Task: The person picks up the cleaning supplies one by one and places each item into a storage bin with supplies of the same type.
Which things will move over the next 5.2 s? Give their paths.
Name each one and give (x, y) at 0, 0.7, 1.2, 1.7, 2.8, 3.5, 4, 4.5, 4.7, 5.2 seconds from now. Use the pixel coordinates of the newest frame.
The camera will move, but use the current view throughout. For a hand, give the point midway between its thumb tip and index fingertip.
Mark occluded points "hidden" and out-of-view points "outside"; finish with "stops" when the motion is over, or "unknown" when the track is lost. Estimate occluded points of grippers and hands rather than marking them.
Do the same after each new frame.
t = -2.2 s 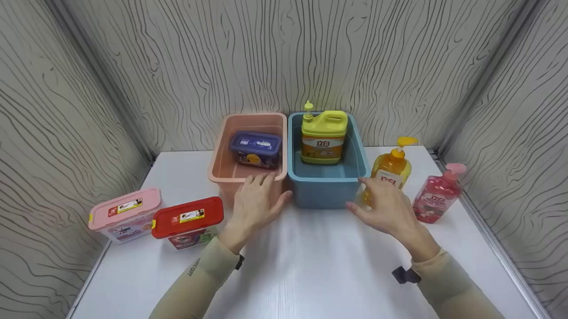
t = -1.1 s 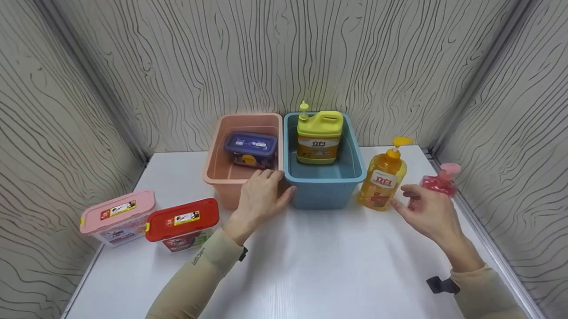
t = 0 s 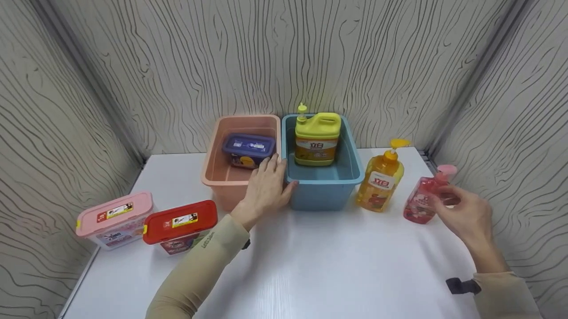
right hand: (441, 201) (453, 196) (454, 191) (450, 188) (447, 186) (447, 184) (448, 185) (454, 186) (455, 184) (458, 177)

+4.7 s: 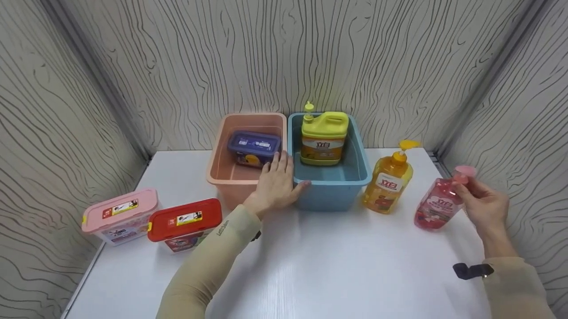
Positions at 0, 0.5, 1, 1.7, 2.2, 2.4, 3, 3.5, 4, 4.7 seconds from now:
pink pump bottle of dish soap: (440, 202) (442, 196) (442, 194) (440, 191) (432, 186) (428, 183) (421, 174) (414, 165) (404, 155) (388, 145)
right hand: (465, 187) (470, 180) (472, 176) (468, 171) (459, 165) (453, 162) (443, 150) (436, 140) (423, 130) (406, 120)

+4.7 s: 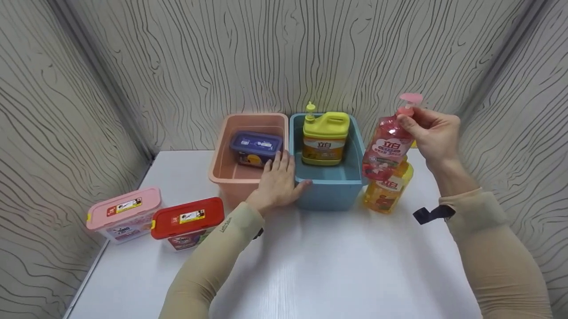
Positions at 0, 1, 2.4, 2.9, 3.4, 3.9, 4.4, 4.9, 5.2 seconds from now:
pink pump bottle of dish soap: (389, 144) (363, 134) (334, 143) (330, 143) (323, 145) (319, 144) (315, 145) (313, 150) (312, 153)
right hand: (407, 119) (377, 112) (341, 124) (339, 127) (331, 129) (327, 128) (322, 128) (321, 136) (319, 139)

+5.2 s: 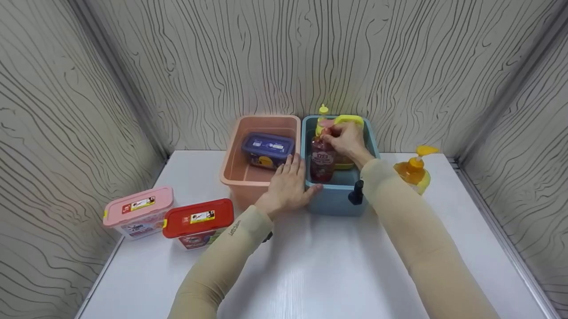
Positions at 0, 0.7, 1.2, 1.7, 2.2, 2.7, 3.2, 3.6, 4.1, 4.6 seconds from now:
right hand: (331, 143) (329, 148) (331, 152) (331, 153) (334, 150) (337, 150) (344, 150) (348, 153) (346, 164) (349, 172)

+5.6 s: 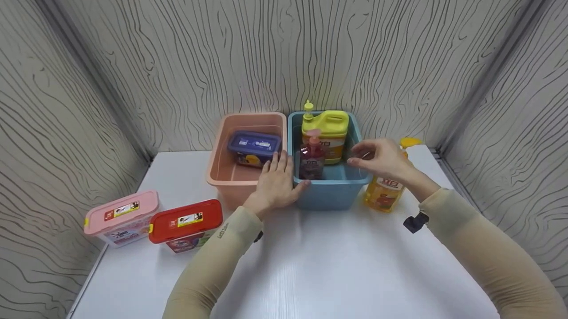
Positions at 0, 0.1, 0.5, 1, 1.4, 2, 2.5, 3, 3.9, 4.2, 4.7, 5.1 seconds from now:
right hand: (357, 165) (358, 167) (367, 170) (379, 173) (392, 172) (407, 167) (412, 164) (407, 161) stops

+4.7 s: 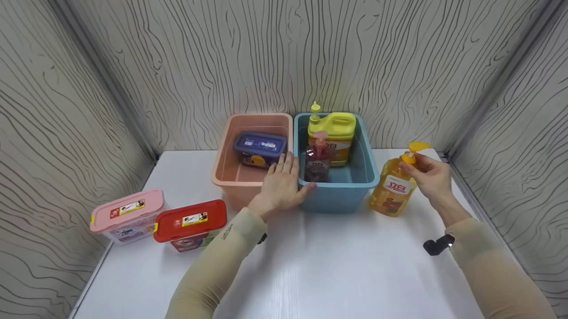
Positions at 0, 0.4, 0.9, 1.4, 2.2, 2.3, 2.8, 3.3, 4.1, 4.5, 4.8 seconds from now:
orange pump bottle of dish soap: (396, 184) (397, 185) (396, 185) (399, 181) (401, 178) (402, 177) (404, 171) (408, 162) (412, 149) (415, 145) (413, 140)
right hand: (412, 165) (412, 165) (411, 165) (416, 162) (415, 157) (415, 157) (418, 149) (422, 139) (427, 124) (429, 119) (429, 113)

